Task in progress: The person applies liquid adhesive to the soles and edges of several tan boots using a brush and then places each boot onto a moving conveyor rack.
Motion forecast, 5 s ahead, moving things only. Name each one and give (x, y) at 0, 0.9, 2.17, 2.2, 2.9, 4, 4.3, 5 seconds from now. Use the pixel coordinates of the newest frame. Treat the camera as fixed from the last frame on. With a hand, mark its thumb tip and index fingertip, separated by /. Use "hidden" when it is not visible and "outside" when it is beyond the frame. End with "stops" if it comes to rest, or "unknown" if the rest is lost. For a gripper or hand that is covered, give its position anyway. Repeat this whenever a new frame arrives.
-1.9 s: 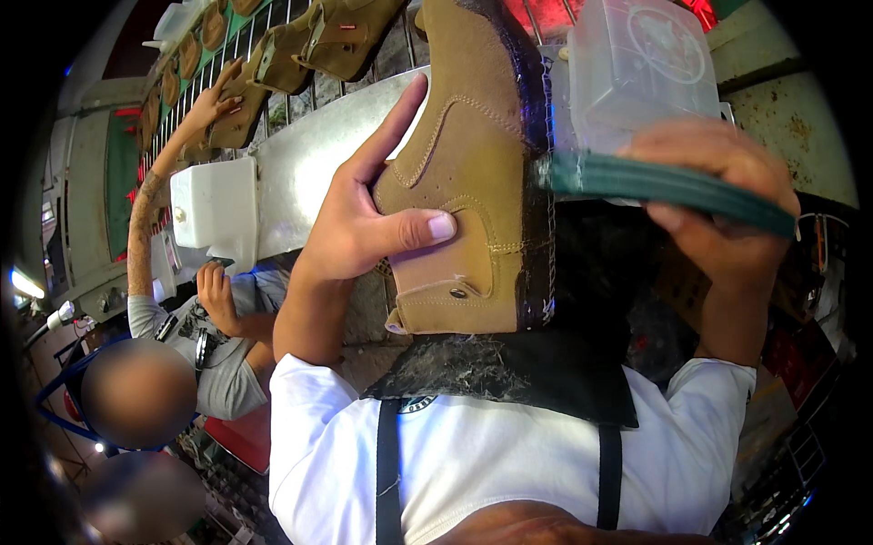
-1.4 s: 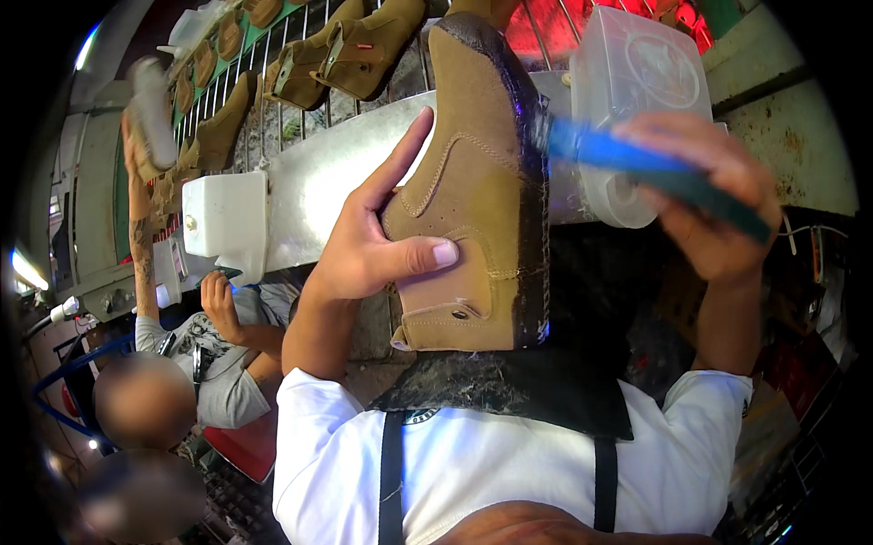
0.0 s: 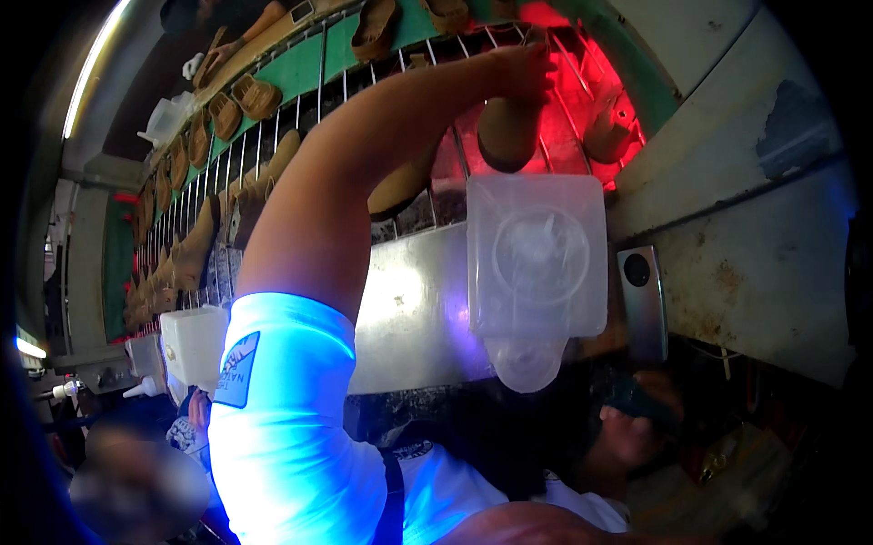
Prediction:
teal adhesive brush: (638, 399) (589, 184) (567, 193) (569, 193) (566, 197) (553, 210) (564, 212) (567, 215)
tan suede boot: (511, 120) (418, 152) stops
tan suede boot: (404, 184) (404, 184) (404, 184) (404, 184) (404, 184) (359, 155) (377, 132) (399, 115)
tan suede boot: (227, 292) (227, 292) (227, 292) (227, 292) (227, 292) (227, 292) (227, 292) (300, 182)
left hand: (524, 89)/(539, 93) (393, 334)/(394, 316) (427, 344)/(407, 308) (425, 347)/(407, 312) (414, 384)/(410, 377) (336, 182)/(313, 179) (360, 157)/(335, 156) (341, 144)/(311, 105)
right hand: (641, 426)/(637, 385) (627, 183)/(593, 177) (603, 189)/(585, 198) (602, 190)/(584, 197) (597, 190)/(575, 197) (586, 200)/(560, 207) (599, 200)/(576, 211) (602, 204)/(576, 216)

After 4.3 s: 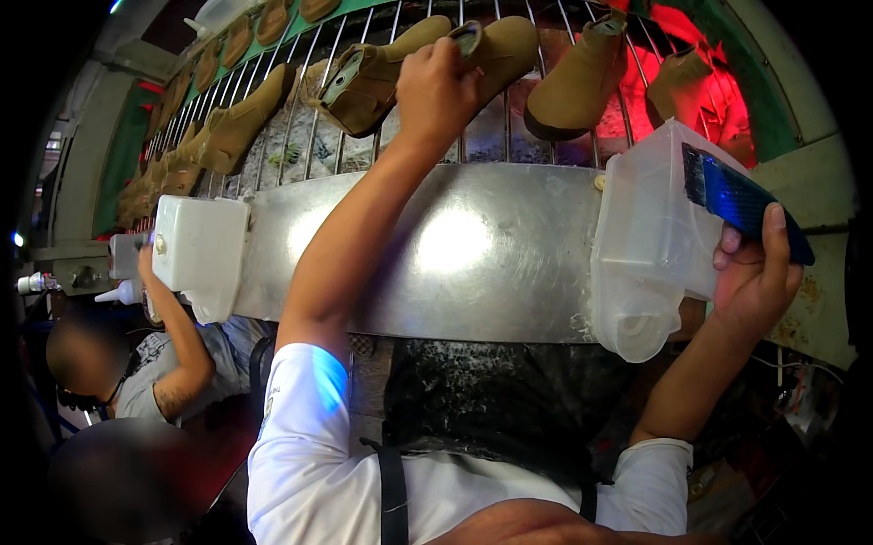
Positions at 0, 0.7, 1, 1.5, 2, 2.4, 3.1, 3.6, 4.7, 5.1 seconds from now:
teal adhesive brush: (743, 202) (743, 205) (741, 197) (710, 353) (661, 328) (664, 334) (607, 385) (517, 427) (551, 342) (561, 309)
tan suede boot: (491, 57) (517, 50) (517, 50) hidden hidden hidden hidden hidden hidden hidden
tan suede boot: (371, 82) (404, 72) (368, 79) (356, 177) (342, 203) (349, 273) (425, 338) (427, 345) (427, 340) (428, 336)
left hand: (480, 70)/(454, 57) (437, 59)/(413, 10) (418, 50)/(401, 2) (416, 268)/(381, 184) (409, 285)/(397, 241) (374, 287)/(381, 239) (414, 343)/(411, 337) (422, 350)/(428, 351) (430, 356)/(430, 367) (430, 354)/(429, 367)
right hand: (778, 205)/(753, 205) (777, 209)/(750, 210) (774, 197)/(752, 197) (730, 355)/(728, 320) (656, 329)/(663, 315) (657, 336)/(661, 325) (634, 379)/(621, 364) (522, 445)/(512, 413) (544, 350)/(542, 330) (552, 312)/(554, 291)

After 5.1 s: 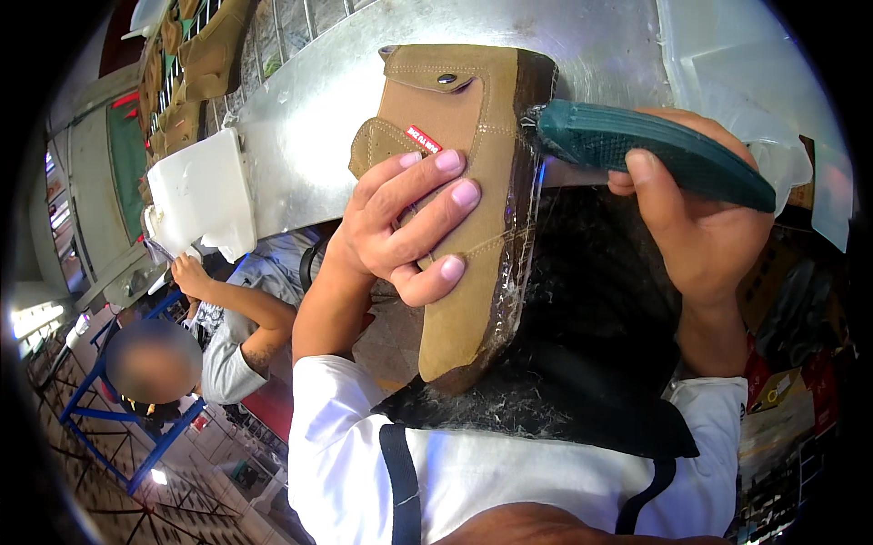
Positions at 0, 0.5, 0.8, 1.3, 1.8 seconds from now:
teal adhesive brush: (655, 150) (656, 98) (636, 230) (625, 363) (691, 319)
tan suede boot: (467, 204) (464, 206) (474, 213) (490, 237) (508, 253)
left hand: (463, 231)/(453, 256) (458, 235)/(458, 255) (464, 230)/(472, 250) (475, 222)/(494, 255) (488, 206)/(507, 222)
right hand: (640, 154)/(640, 118) (636, 114)/(641, 79) (645, 260)/(628, 202) (618, 378)/(623, 340) (684, 357)/(679, 293)

